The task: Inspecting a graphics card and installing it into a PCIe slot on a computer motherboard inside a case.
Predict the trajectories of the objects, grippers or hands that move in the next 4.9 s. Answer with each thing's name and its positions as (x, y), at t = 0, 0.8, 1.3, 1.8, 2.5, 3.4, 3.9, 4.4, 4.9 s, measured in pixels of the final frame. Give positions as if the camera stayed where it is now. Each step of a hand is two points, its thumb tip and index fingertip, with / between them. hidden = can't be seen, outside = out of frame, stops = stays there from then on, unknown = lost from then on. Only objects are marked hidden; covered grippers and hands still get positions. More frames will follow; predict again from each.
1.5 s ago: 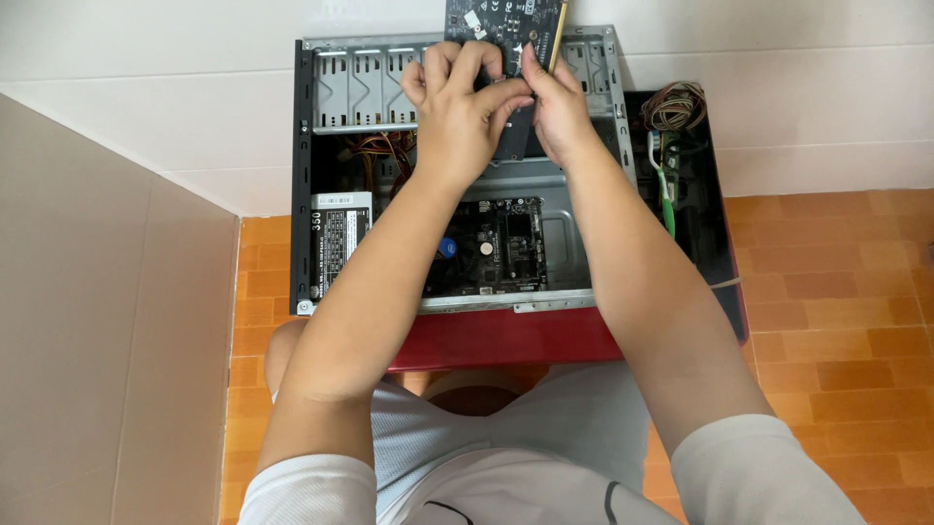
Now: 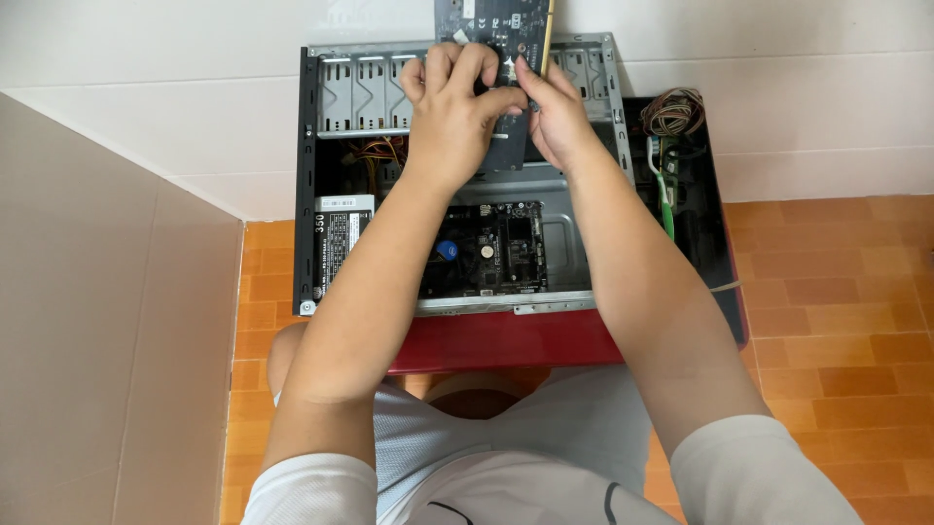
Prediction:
black graphics card: (493, 61) (509, 52) (509, 52) (499, 60) (476, 85) (514, 43) stops
left hand: (510, 104)/(514, 102) (525, 108)/(512, 91) (523, 101)/(514, 87) (516, 98)/(508, 96) (514, 114)/(505, 118) (520, 96)/(507, 83) (516, 85)/(502, 85) (510, 87)/(500, 81) (515, 92)/(504, 69)
right hand: (523, 65)/(507, 56) (536, 61)/(530, 30) (537, 60)/(528, 30) (530, 64)/(522, 37) (525, 67)/(502, 67) (537, 55)/(532, 46) (540, 56)/(557, 22) (530, 59)/(559, 18) (531, 57)/(553, 19)

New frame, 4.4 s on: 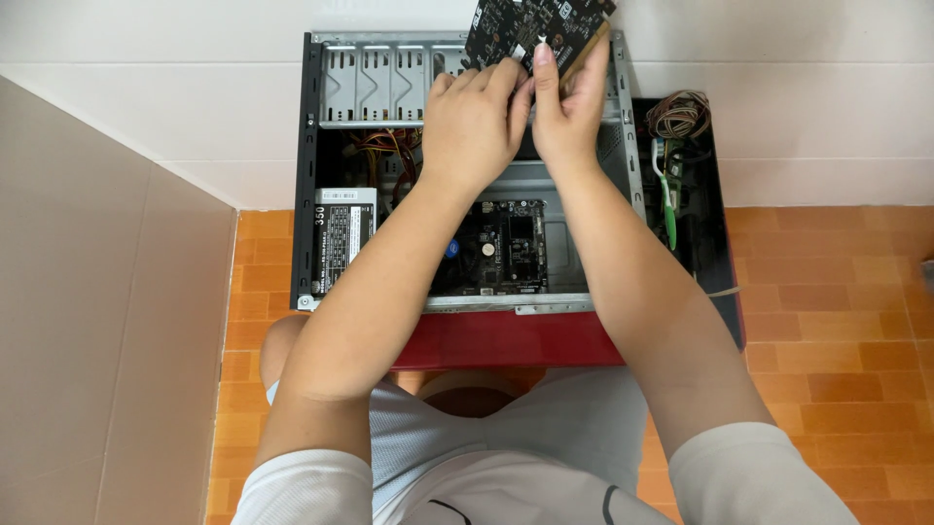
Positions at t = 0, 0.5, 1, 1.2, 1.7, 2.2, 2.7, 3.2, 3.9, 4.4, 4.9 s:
left hand: (522, 83)/(512, 77) (526, 89)/(516, 64) (525, 89)/(516, 97) (529, 87)/(530, 108) (528, 89)/(528, 108) (526, 92)/(522, 99) (526, 90)/(514, 93) (526, 86)/(531, 103) (526, 91)/(517, 77) (527, 93)/(518, 102) (530, 90)/(533, 110)
right hand: (543, 55)/(574, 15) (544, 53)/(567, 16) (546, 57)/(581, 12) (549, 54)/(584, 12) (541, 58)/(573, 19) (543, 56)/(581, 14) (549, 53)/(575, 15) (538, 58)/(589, 8) stops

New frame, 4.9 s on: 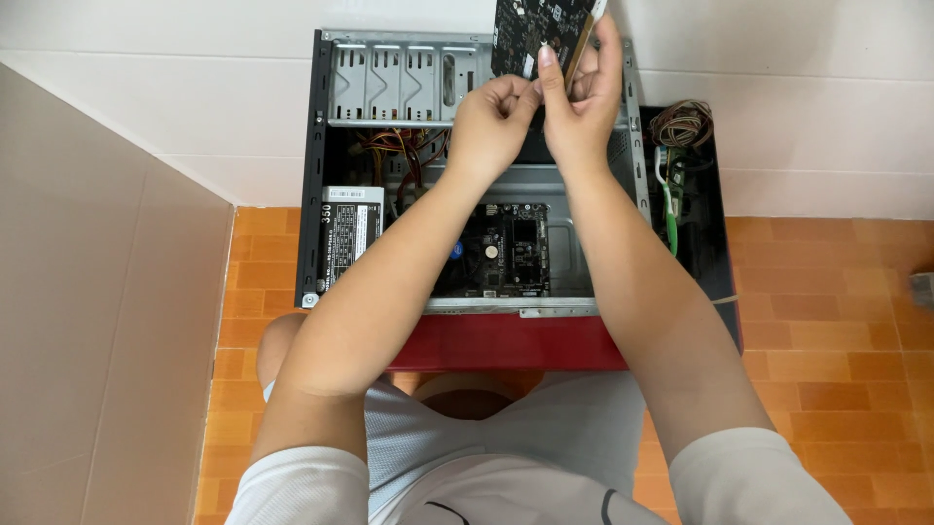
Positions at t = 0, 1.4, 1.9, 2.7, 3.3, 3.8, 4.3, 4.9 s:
black graphics card: (540, 48) (538, 43) (538, 41) (531, 45) (532, 43) (521, 41) (518, 36) (533, 37)
left hand: (536, 91)/(539, 111) (536, 91)/(542, 113) (530, 91)/(541, 104) (524, 99)/(515, 99) (529, 91)/(518, 85) (514, 64)/(511, 61) (513, 65)/(512, 74) (515, 61)/(525, 93)
right hand: (547, 59)/(601, 15) (551, 56)/(598, 12) (541, 64)/(592, 17) (539, 68)/(585, 18) (540, 61)/(576, 13) (514, 78)/(550, 23) (504, 89)/(556, 31) (518, 84)/(556, 25)

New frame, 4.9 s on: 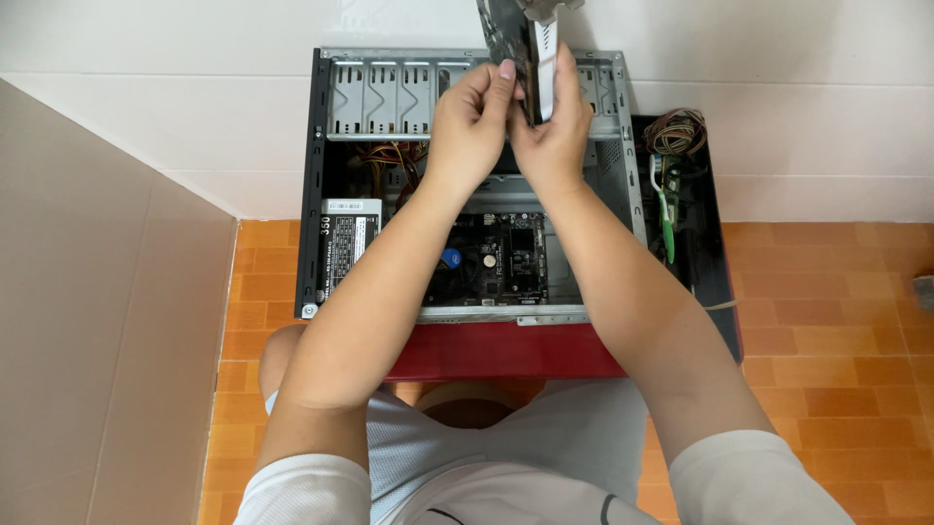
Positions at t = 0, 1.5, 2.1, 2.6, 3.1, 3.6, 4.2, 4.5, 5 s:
black graphics card: (525, 48) (514, 48) (522, 64) (535, 71) (531, 69) (526, 69) (524, 63) (527, 64) (513, 87)
left hand: (507, 72)/(519, 103) (500, 70)/(508, 102) (483, 67)/(477, 35) (522, 114)/(488, 43) (522, 106)/(482, 38) (472, 81)/(480, 45) (472, 75)/(476, 35) (472, 77)/(470, 38) (584, 295)/(577, 286)
right hand: (512, 94)/(548, 37) (509, 93)/(548, 34) (520, 90)/(553, 38) (574, 59)/(563, 46) (537, 80)/(547, 56) (516, 96)/(537, 63) (510, 93)/(532, 55) (515, 92)/(545, 47) (509, 116)/(537, 54)

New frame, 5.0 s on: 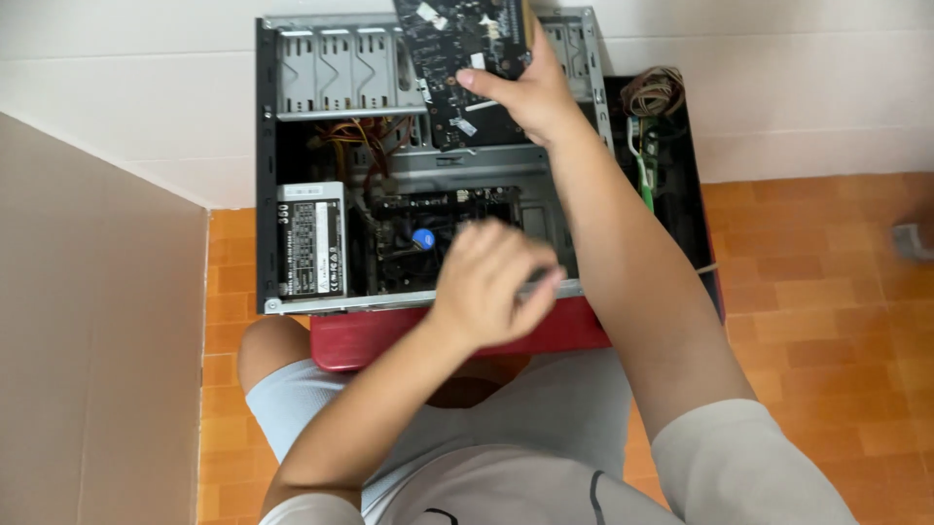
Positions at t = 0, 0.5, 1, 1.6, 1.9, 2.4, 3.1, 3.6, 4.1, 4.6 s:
black graphics card: (468, 51) (464, 78) (475, 73) (477, 76) (480, 77) (483, 76) (472, 69) (470, 67) (479, 61) (489, 56)
left hand: (555, 268)/(548, 259) (588, 373)/(596, 354) (588, 371)/(600, 332) (603, 319)/(617, 289) (612, 336)/(627, 304) (625, 318)/(626, 308) (627, 324)/(625, 319) (627, 339)/(620, 339) (613, 357)/(602, 365) (467, 40)/(482, 31)
right hand: (467, 83)/(491, 11) (480, 97)/(487, 50) (490, 86)/(487, 62) (490, 92)/(484, 68) (491, 85)/(486, 71) (497, 92)/(489, 60) (489, 90)/(498, 30) (485, 90)/(491, 31) (495, 87)/(499, 21) (499, 82)/(502, 23)

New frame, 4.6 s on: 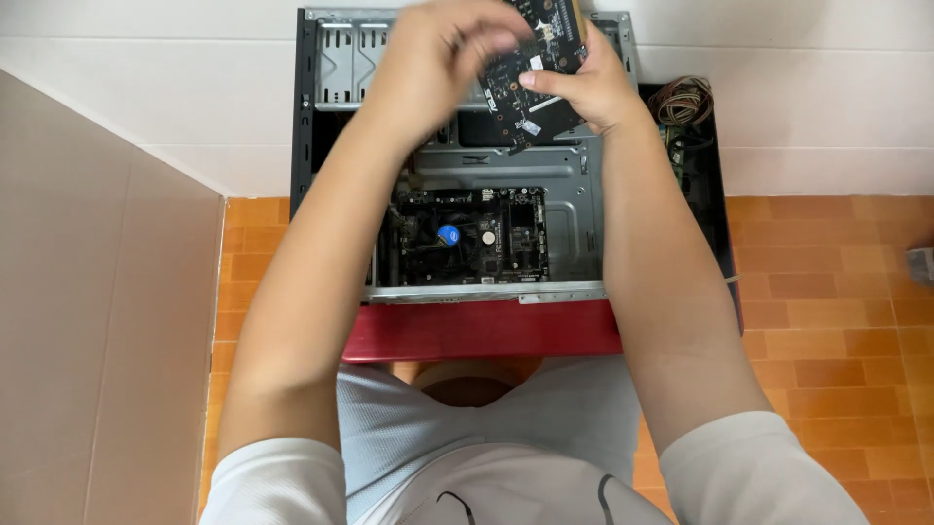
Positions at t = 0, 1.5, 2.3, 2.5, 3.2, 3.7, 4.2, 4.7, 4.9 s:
black graphics card: (522, 58) (518, 32) stops
left hand: (507, 39)/(523, 31) (516, 87)/(499, 73) (509, 90)/(495, 75) (504, 87)/(490, 74) (515, 87)/(498, 75) (508, 92)/(499, 72) (512, 87)/(498, 73) (501, 87)/(501, 74) (501, 87)/(501, 74)
right hand: (530, 84)/(538, 28) (518, 73)/(538, 15) (518, 75)/(535, 18) (518, 76)/(536, 18) (520, 77)/(536, 19) (522, 67)/(540, 16) (521, 66)/(537, 24) (523, 59)/(538, 20) (521, 69)/(538, 25)

